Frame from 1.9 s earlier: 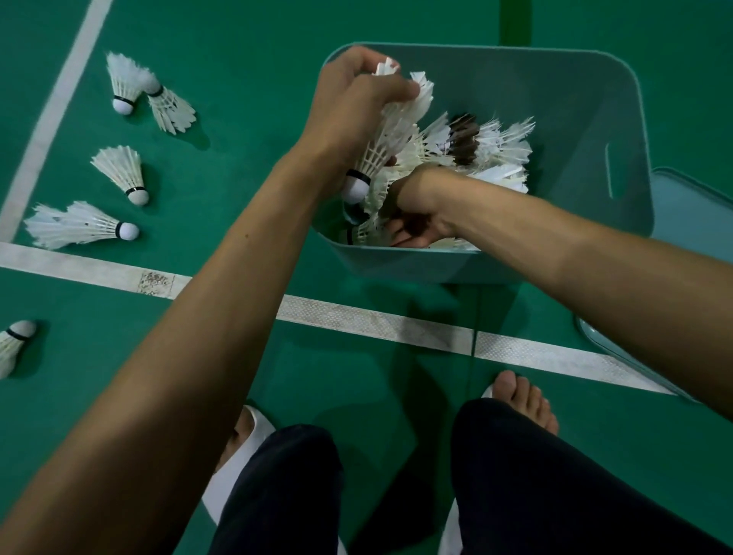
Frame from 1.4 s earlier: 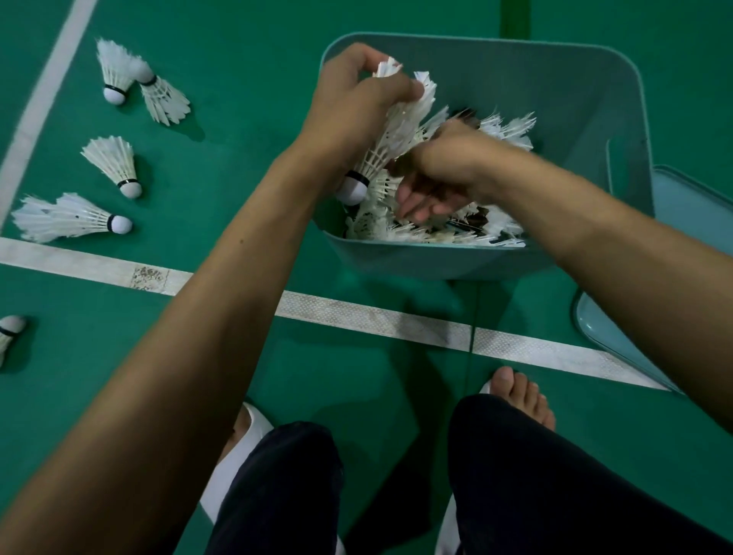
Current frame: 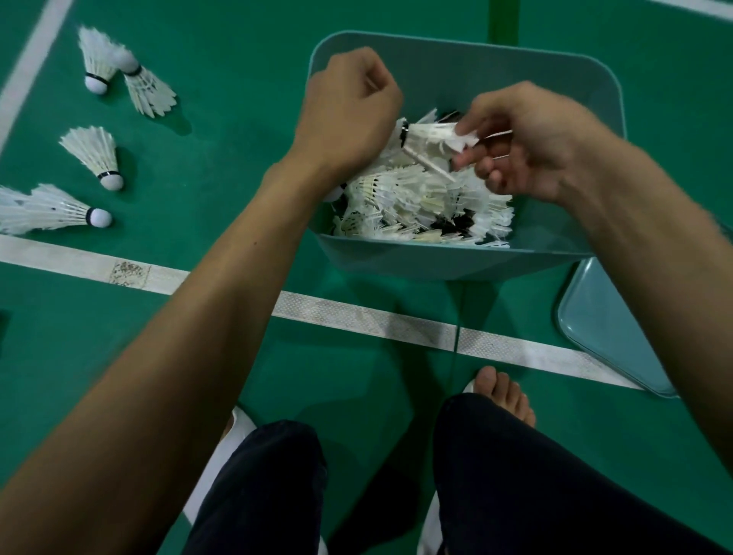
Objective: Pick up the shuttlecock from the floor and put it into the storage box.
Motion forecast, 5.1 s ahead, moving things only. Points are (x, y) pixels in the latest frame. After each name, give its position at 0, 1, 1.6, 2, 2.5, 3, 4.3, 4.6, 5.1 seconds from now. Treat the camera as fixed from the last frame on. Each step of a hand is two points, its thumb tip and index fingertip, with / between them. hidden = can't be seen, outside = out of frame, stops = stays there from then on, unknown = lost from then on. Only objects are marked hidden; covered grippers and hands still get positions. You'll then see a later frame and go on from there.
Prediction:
stack of white shuttlecocks: (344, 187) (366, 127) (368, 139) (367, 153) (374, 184) (388, 193) hidden hidden hidden
white feather shuttlecock: (431, 137) (351, 225) (360, 224) (360, 220) (367, 228) (367, 228) hidden hidden hidden
left hand: (382, 89)/(387, 101) (368, 61)/(378, 71) (365, 73)/(379, 75) (370, 87)/(384, 92) (394, 123)/(401, 135) (419, 69)/(440, 144) (373, 206)/(390, 197) (305, 145)/(323, 123) (70, 216)/(40, 221)
right hand: (461, 136)/(469, 135) (329, 213)/(345, 194) (386, 222)/(388, 229) (386, 223)/(387, 224) (391, 230)/(421, 226) (417, 179)/(430, 181) (425, 226)/(449, 226) (333, 134)/(370, 142) (115, 198)/(157, 176)

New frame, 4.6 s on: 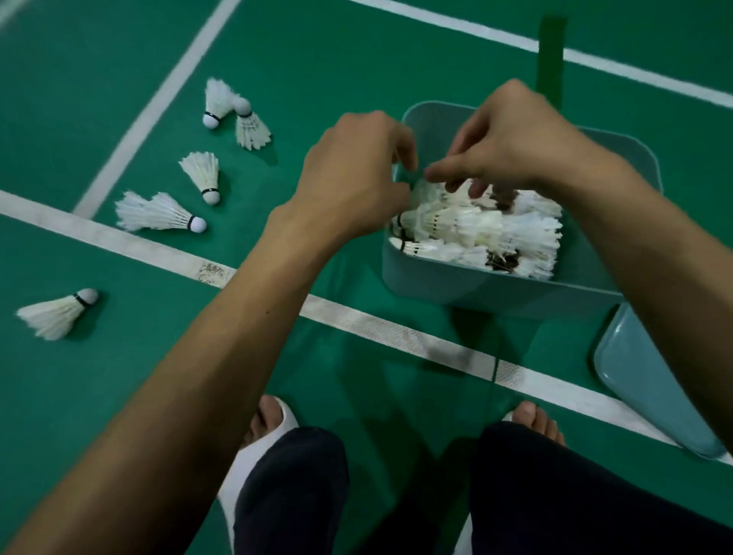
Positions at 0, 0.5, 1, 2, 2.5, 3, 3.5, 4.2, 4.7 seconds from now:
stack of white shuttlecocks: (159, 214) (159, 214) (159, 204) (492, 169) (487, 200) (517, 227) (490, 205) (541, 211) (513, 241)
white feather shuttlecock: (204, 175) (204, 175) (199, 185) (533, 245) hidden hidden hidden hidden hidden
left hand: (397, 180)/(412, 165) (182, 219)/(156, 220) (176, 200)/(137, 203) (537, 126)/(506, 142) (509, 169)/(493, 163) (554, 234)/(550, 188) (539, 216)/(497, 168) (578, 249)/(554, 185) (518, 260)/(516, 235)
right hand: (422, 174)/(448, 182) (223, 207)/(254, 195) (203, 185)/(201, 167) (564, 237)/(572, 241) (500, 266)/(503, 262) (543, 211)/(552, 210) (543, 264)/(546, 259) (558, 189)/(561, 210) (585, 245)/(581, 239)

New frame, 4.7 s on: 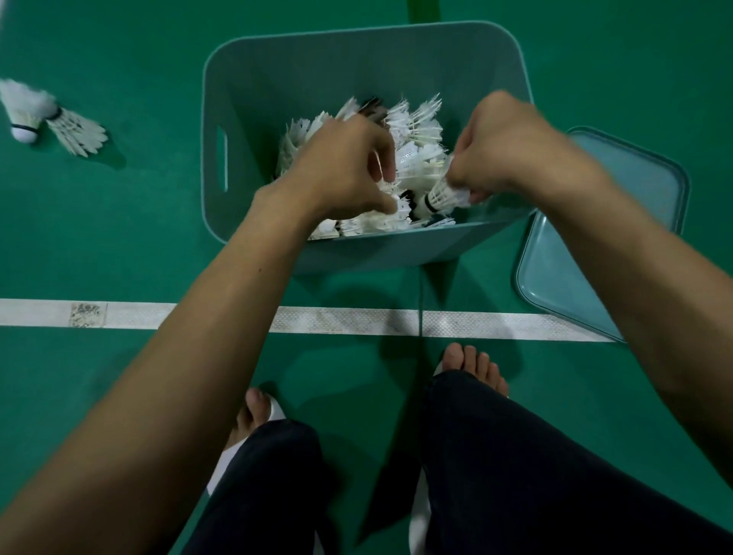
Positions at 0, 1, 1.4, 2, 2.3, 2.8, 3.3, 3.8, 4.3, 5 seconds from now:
frayed white shuttlecocks, nested: (25, 110) (25, 110) (25, 110) (25, 110) (39, 105) (53, 107) (240, 12) (400, 129) (405, 129) (420, 121)
white feather shuttlecock: (74, 130) (74, 130) (74, 130) (74, 130) (94, 148) (80, 89) (306, 31) (471, 166) (441, 199) hidden
left hand: (397, 209)/(387, 181) (373, 196)/(362, 168) (187, 134)/(189, 130) (54, 175)/(29, 133) (69, 154)/(53, 139) (63, 128)/(35, 128) (277, 62)/(261, 40) (382, 178)/(369, 151) (388, 173)/(376, 151) (413, 158)/(412, 128)
right hand: (463, 172)/(459, 166) (427, 185)/(446, 172) (173, 100)/(198, 111) (43, 133)/(23, 116) (68, 144)/(62, 130) (52, 99)/(56, 81) (284, 30)/(338, 10) (490, 126)/(479, 113) (457, 191)/(452, 175) (428, 121)/(433, 114)

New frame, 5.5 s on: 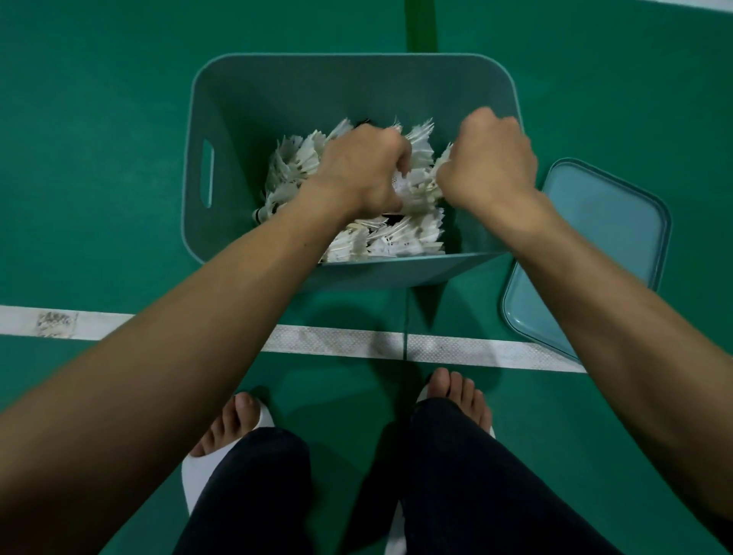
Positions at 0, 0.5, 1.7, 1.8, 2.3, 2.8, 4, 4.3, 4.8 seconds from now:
frayed white shuttlecocks, nested: (412, 191) (389, 197) hidden hidden hidden hidden hidden hidden hidden
white feather shuttlecock: outside outside outside outside outside outside (419, 146) stops
left hand: (401, 197)/(402, 168) (379, 203)/(397, 167) outside outside outside outside (281, 146)/(296, 147) (306, 148)/(312, 142) (559, 155)/(558, 146)
right hand: (464, 162)/(466, 155) (446, 169)/(445, 171) outside outside outside outside (441, 133)/(451, 126) (455, 140)/(455, 126) (655, 215)/(628, 229)

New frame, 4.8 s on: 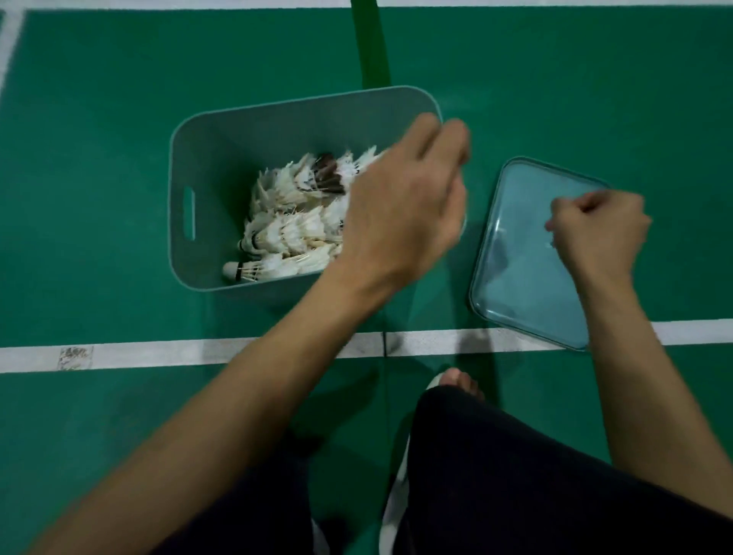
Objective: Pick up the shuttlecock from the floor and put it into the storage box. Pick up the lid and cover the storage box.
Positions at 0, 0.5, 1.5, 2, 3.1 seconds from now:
teal plastic box lid: (547, 254) (547, 254) (629, 235) (334, 150) (324, 193)
left hand: (447, 168)/(448, 161) (495, 331)/(493, 299) (520, 300)/(523, 289) (120, 132)/(150, 155) (235, 189)/(180, 140)
right hand: (562, 202)/(549, 216) (582, 319)/(615, 320) (694, 204)/(684, 204) (461, 140)/(491, 116) (396, 173)/(415, 114)

